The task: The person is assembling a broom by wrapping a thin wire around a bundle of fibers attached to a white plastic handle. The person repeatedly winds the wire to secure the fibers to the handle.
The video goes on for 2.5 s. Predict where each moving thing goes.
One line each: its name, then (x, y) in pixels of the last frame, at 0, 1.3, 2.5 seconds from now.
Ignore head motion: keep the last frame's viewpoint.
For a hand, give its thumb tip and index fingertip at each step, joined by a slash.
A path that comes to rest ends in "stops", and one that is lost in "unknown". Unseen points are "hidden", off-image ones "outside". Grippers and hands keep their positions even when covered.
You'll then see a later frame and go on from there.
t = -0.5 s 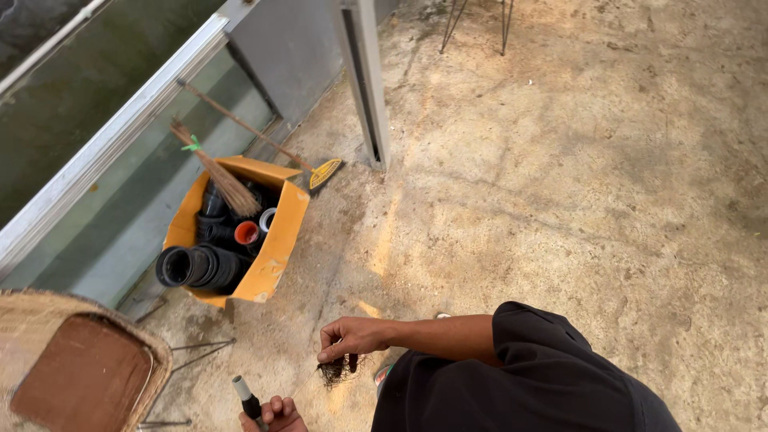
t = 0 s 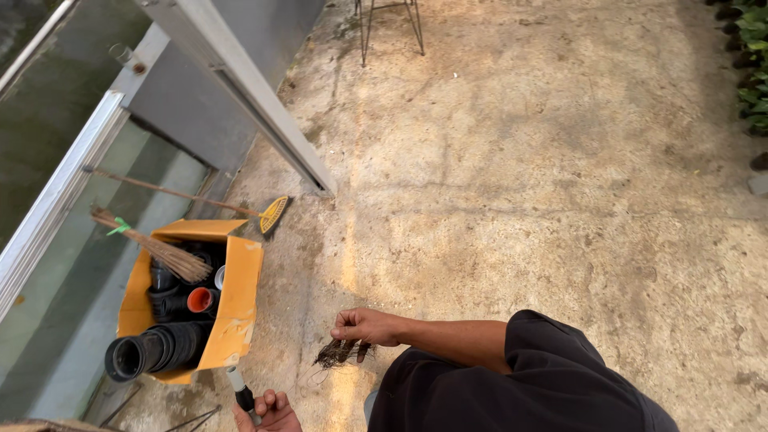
white plastic tube with black fitting: (242, 394) (287, 312) (328, 316)
tangled clump of dark fibers: (332, 353) (393, 302) hidden
left hand: (226, 407)/(246, 400) (274, 325)/(282, 316) (313, 326)/(325, 308)
right hand: (331, 331)/(340, 336) (414, 274)/(410, 285) (381, 353)/(369, 347)

